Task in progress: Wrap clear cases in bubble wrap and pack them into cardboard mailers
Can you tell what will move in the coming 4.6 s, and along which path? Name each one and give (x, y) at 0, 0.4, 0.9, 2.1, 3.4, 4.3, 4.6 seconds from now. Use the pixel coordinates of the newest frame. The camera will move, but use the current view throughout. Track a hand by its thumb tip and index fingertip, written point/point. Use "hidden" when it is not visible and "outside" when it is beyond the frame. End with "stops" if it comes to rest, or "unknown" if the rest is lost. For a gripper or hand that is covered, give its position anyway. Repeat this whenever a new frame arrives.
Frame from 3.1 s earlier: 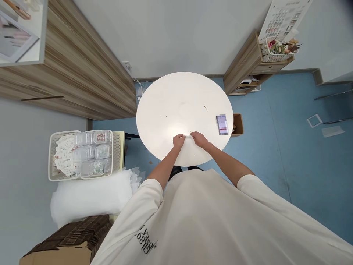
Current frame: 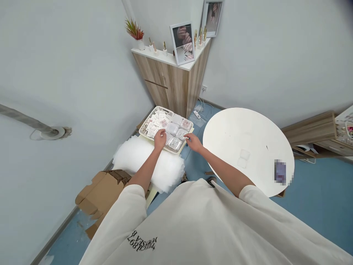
card of pink press-on nails: hidden hidden hidden (228, 140) (244, 161) (244, 159) (244, 159)
left hand: (166, 135)/(167, 130) (160, 125)/(159, 121) (161, 126)/(161, 121) (224, 142)/(223, 139) (239, 162)/(238, 157) (243, 156)/(241, 148) (243, 158)/(244, 153)
right hand: (188, 139)/(183, 137) (180, 133)/(176, 131) (184, 131)/(180, 130) (232, 144)/(231, 143) (251, 163)/(249, 160) (252, 159)/(251, 153) (251, 162)/(251, 155)

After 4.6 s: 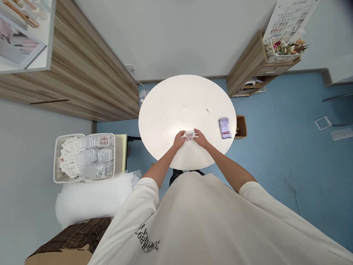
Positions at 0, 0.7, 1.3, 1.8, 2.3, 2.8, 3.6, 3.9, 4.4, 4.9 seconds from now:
bubble wrap sheet: hidden hidden hidden hidden hidden hidden (86, 210) (86, 210) (85, 209) (97, 211)
left hand: (185, 139)/(186, 131) (184, 152)/(189, 140) (184, 154)/(188, 141) (181, 159)/(185, 145) (174, 167)/(172, 155) (146, 183)/(143, 172) (115, 210)/(105, 199) (115, 210)/(104, 200) (116, 210)/(105, 199) (118, 206)/(114, 193)
right hand: (194, 139)/(194, 129) (196, 151)/(193, 140) (197, 153)/(193, 140) (197, 153)/(193, 140) (194, 150)/(191, 137) (165, 167)/(162, 158) (115, 203)/(110, 197) (112, 204)/(110, 197) (112, 205)/(108, 198) (128, 190)/(127, 189)

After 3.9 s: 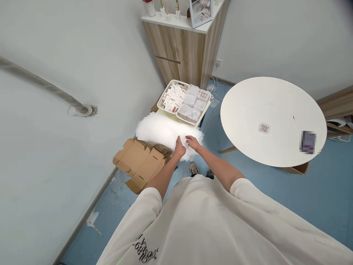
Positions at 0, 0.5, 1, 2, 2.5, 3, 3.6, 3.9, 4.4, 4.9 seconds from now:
clear plastic hinged case: (264, 128) (264, 128) (264, 128) (264, 128) (264, 128) (264, 126) (278, 121) (273, 130) (270, 131) (265, 131)
card of pink press-on nails: (264, 128) (264, 128) (264, 128) (264, 128) (264, 128) (264, 125) (278, 121) (274, 129) (270, 131) (265, 131)
bubble wrap sheet: (168, 133) (168, 133) (181, 137) (261, 137) (261, 137) (257, 133) (258, 131) (258, 132) (258, 132) (263, 131)
left hand: (184, 148)/(179, 136) (183, 148)/(179, 136) (192, 144)/(194, 134) (251, 146)/(252, 139) (251, 148)/(253, 141) (247, 146)/(253, 140) (247, 144)/(254, 138) (248, 138)/(255, 133) (247, 136)/(253, 132) (250, 139)/(256, 135)
right hand: (187, 141)/(184, 137) (185, 142)/(182, 137) (207, 137)/(205, 136) (276, 144)/(275, 137) (277, 142)/(275, 137) (265, 129)/(266, 125) (279, 125)/(281, 123) (276, 131)/(275, 129) (272, 129)/(266, 127) (270, 128)/(269, 124)

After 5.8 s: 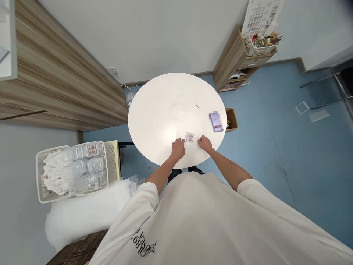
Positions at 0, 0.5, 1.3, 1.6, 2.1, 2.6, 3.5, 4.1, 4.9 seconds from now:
bubble wrap sheet: (189, 135) (187, 132) (188, 131) (188, 132) (187, 130) (187, 128) (188, 127) (187, 130) (187, 137)
left hand: (182, 148)/(184, 140) (181, 150)/(183, 143) (181, 151)/(183, 145) (179, 149)/(182, 147) (184, 145)/(185, 141) (185, 135)/(184, 135) (184, 138)/(188, 134) (184, 138)/(188, 134) (183, 141)/(186, 137)
right hand: (200, 142)/(199, 142) (192, 142)/(193, 138) (194, 152)/(193, 148) (195, 149)/(193, 148) (195, 142)/(195, 142) (195, 137)/(195, 137) (196, 137)/(192, 134) (193, 138)/(190, 136) (191, 140)/(188, 139)

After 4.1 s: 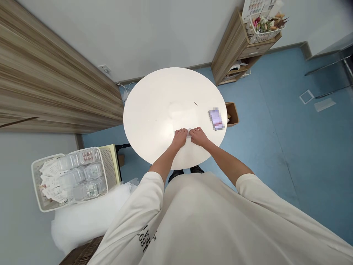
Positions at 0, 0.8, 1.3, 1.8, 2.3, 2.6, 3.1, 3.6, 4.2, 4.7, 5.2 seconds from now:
bubble wrap sheet: (186, 130) (186, 137) (187, 135) (189, 135) (184, 133) (182, 131) (179, 132) (178, 134) (179, 133) (183, 132) (183, 132)
left hand: (184, 138)/(187, 133) (182, 142)/(185, 138) (183, 142)/(185, 132) (184, 142)/(184, 132) (184, 142)/(189, 132) (185, 141)/(187, 128) (182, 143)/(188, 134) (174, 143)/(169, 138) (178, 140)/(176, 141) (184, 139)/(184, 138) (182, 142)/(184, 133)
right hand: (193, 138)/(189, 136) (190, 140)/(188, 139) (190, 134)/(189, 129) (195, 137)/(199, 134) (195, 138)/(196, 138) (192, 140)/(192, 135) (190, 139)/(186, 137) (188, 140)/(182, 137) (189, 144)/(180, 139) (192, 143)/(185, 133) (191, 143)/(185, 137)

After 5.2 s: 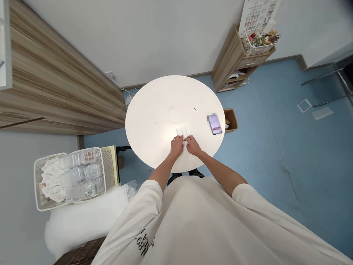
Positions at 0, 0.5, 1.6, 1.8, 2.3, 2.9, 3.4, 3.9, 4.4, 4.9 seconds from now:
bubble wrap sheet: (182, 135) (183, 134) (181, 139) (181, 137) (181, 136) (170, 129) (164, 126) stops
left hand: (181, 145)/(183, 136) (181, 147)/(184, 136) (181, 142)/(181, 143) (180, 139)/(179, 138) (180, 150)/(180, 139) (171, 141)/(168, 131) (163, 141)/(163, 128) (163, 150)/(160, 138) (172, 172)/(168, 162) (160, 207)/(153, 197)
right hand: (190, 146)/(183, 140) (191, 146)/(183, 141) (185, 143)/(184, 141) (185, 139)/(183, 134) (185, 141)/(185, 136) (175, 133)/(174, 128) (169, 130)/(168, 125) (177, 142)/(177, 137) (187, 162)/(185, 159) (172, 188)/(169, 184)

